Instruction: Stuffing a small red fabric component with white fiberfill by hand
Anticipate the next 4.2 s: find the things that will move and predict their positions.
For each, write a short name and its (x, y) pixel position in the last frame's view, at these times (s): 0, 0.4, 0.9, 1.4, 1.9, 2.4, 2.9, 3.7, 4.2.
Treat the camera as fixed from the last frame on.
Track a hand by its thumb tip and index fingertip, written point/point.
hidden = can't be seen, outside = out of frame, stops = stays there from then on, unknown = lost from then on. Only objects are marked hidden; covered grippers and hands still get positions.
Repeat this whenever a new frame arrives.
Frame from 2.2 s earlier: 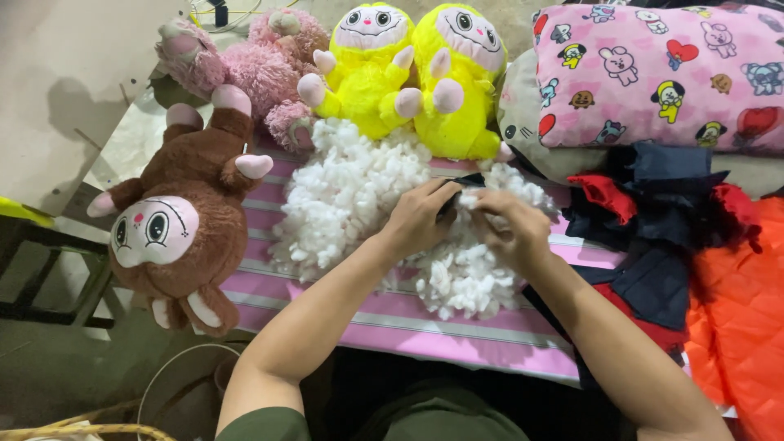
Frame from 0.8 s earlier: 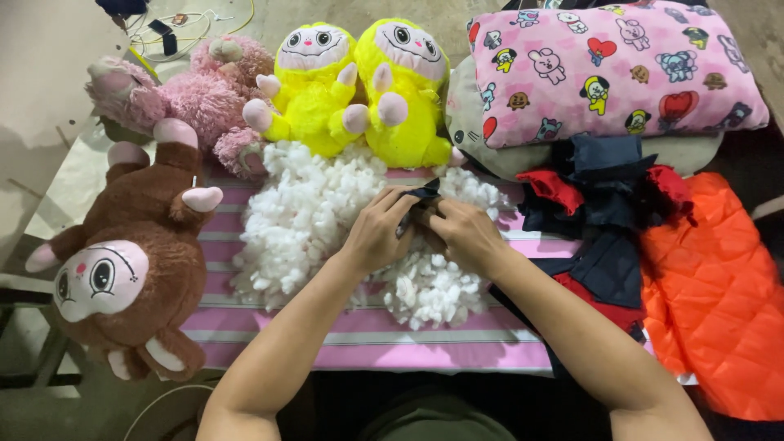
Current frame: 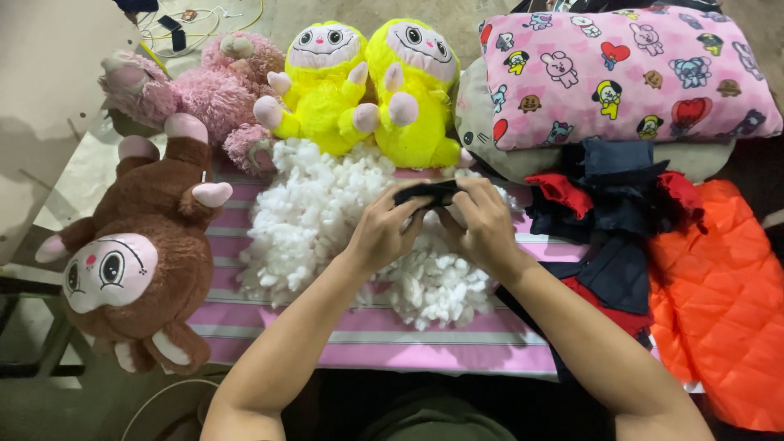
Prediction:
left hand: (423, 205)/(434, 199) (430, 207)/(433, 199) (424, 198)/(428, 194) (412, 195)/(424, 185) (407, 197)/(412, 178) (414, 201)/(417, 182) (430, 213)/(426, 196) (431, 219)/(429, 197) (422, 211)/(428, 200)
right hand: (431, 204)/(448, 201) (440, 198)/(444, 198) (443, 198)/(452, 198) (433, 207)/(438, 182) (432, 220)/(447, 206) (449, 203)/(442, 194) (435, 210)/(431, 200) (444, 204)/(433, 211) (446, 198)/(440, 210)

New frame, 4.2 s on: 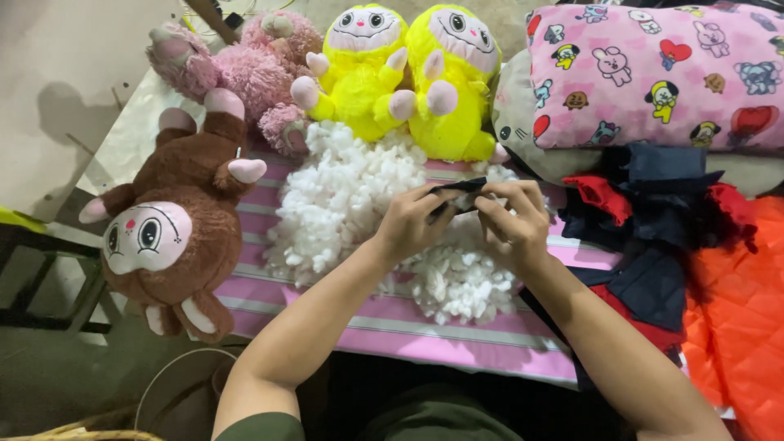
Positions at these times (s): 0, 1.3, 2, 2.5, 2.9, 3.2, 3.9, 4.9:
small dark navy fabric pouch: (456, 194) (459, 193) (464, 189) stops
left hand: (454, 204)/(462, 193) (459, 205)/(466, 188) (457, 207)/(470, 183) stops
right hand: (483, 193)/(475, 204) (468, 200)/(470, 201) (466, 205)/(469, 207) (460, 209)/(465, 206) (461, 208)/(464, 206) (462, 206)/(471, 199) (464, 208)/(471, 201) (466, 220)/(475, 210)

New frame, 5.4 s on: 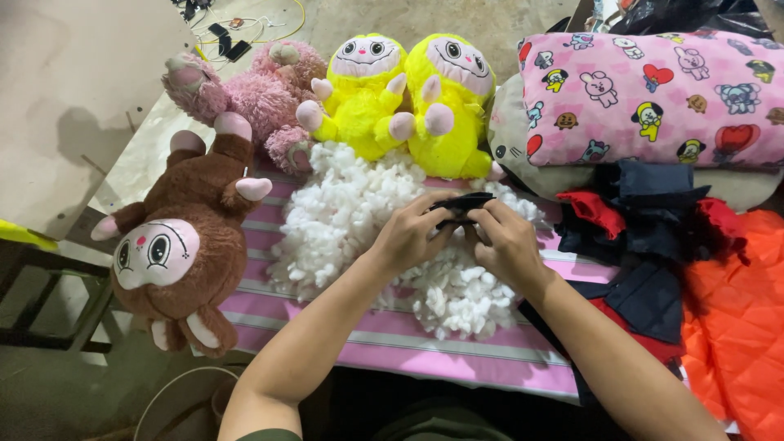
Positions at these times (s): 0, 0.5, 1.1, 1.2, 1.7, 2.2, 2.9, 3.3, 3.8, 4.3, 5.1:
small dark navy fabric pouch: (461, 206) (461, 203) (465, 206) (466, 207) (449, 195) (453, 200) (457, 204) (458, 203) (460, 206) stops
left hand: (456, 219)/(459, 216) (448, 214)/(459, 203) (453, 223)/(468, 208) (455, 221)/(469, 206) (441, 202)/(447, 198) (446, 206)/(449, 202) (451, 215)/(454, 209) (452, 218)/(464, 203) (453, 221)/(466, 205) (451, 219)/(467, 199) (450, 215)/(469, 206)
right hand: (469, 222)/(464, 214) (454, 228)/(465, 223) (456, 236)/(460, 224) (454, 232)/(462, 216) (468, 231)/(464, 213) (465, 228)/(467, 223) (470, 216)/(467, 213) (459, 217)/(467, 207) (468, 216)/(472, 215) (456, 224)/(461, 219) (452, 233)/(458, 215)

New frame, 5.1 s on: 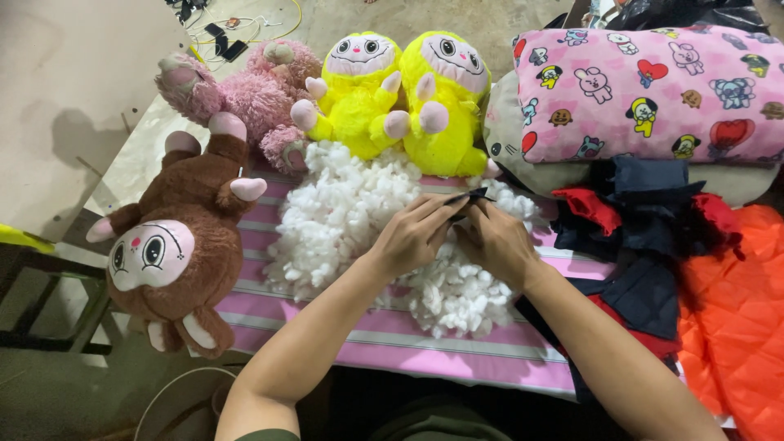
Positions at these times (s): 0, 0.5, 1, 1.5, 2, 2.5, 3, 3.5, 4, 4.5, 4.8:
left hand: (448, 212)/(467, 202) (457, 215)/(466, 205) (448, 220)/(449, 215) (441, 211)/(442, 200) (444, 213)/(446, 203) (448, 223)/(449, 208) stops
right hand: (451, 229)/(457, 211) (450, 227)/(460, 215) (456, 224)/(461, 213) (467, 257)/(461, 237) (464, 256)/(469, 242) (461, 225)/(458, 205) (467, 214)/(457, 212) (466, 215)/(459, 210) (460, 215)/(459, 206) (460, 223)/(457, 211) (467, 214)/(463, 219)

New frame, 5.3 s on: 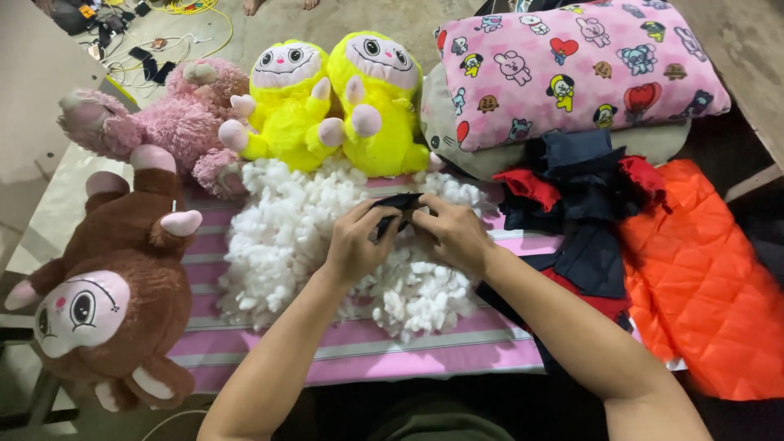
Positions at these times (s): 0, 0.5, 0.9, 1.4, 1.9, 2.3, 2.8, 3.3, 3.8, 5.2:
small dark navy fabric pouch: (398, 208) (399, 210) (399, 210) (399, 211) (397, 208) (399, 208) (401, 210) (405, 205) (405, 211) (431, 170)
left hand: (399, 218)/(400, 213) (402, 224)/(399, 221) (404, 220)/(401, 217) (403, 220)/(398, 219) (393, 216)/(399, 214) (401, 222)/(404, 210) (398, 221)/(400, 211) (390, 215)/(401, 211) (392, 214)/(400, 207) (397, 207)/(396, 195)
right hand: (415, 224)/(404, 214) (418, 223)/(408, 213) (424, 218)/(409, 211) (428, 229)/(414, 215) (421, 228)/(407, 223) (427, 231)/(410, 218) (422, 220)/(410, 214) (403, 216)/(417, 209) (402, 228)/(405, 217) (434, 200)/(442, 184)

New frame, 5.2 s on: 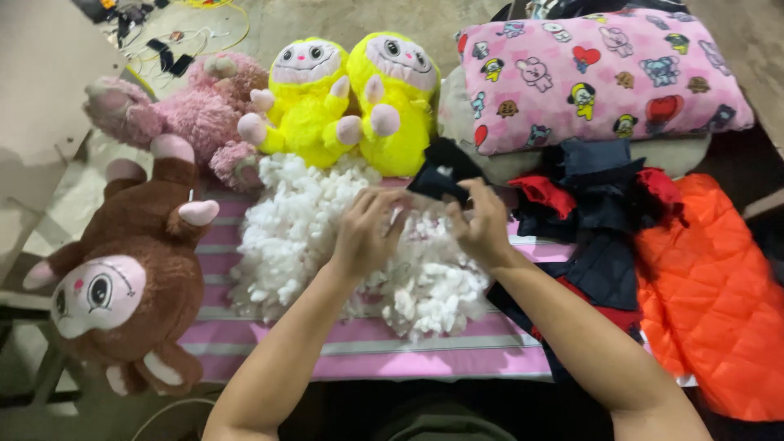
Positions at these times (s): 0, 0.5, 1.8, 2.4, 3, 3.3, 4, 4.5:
small dark navy fabric pouch: (445, 173) (443, 179) (408, 208) (419, 204) (443, 186) (443, 188) (428, 188) (429, 190)
left hand: (411, 207)/(410, 195) (408, 219)/(413, 208) (412, 210)/(413, 210) (415, 219)/(414, 205) (425, 235)/(413, 198) (412, 239)/(424, 218) (406, 223)/(417, 214) (399, 223)/(411, 214)
right hand: (446, 202)/(455, 187) (447, 197)/(452, 184) (418, 233)/(415, 219) (431, 228)/(421, 216) (438, 209)/(444, 200) (440, 207)/(444, 198) (431, 211)/(436, 201) (430, 213)/(435, 202)

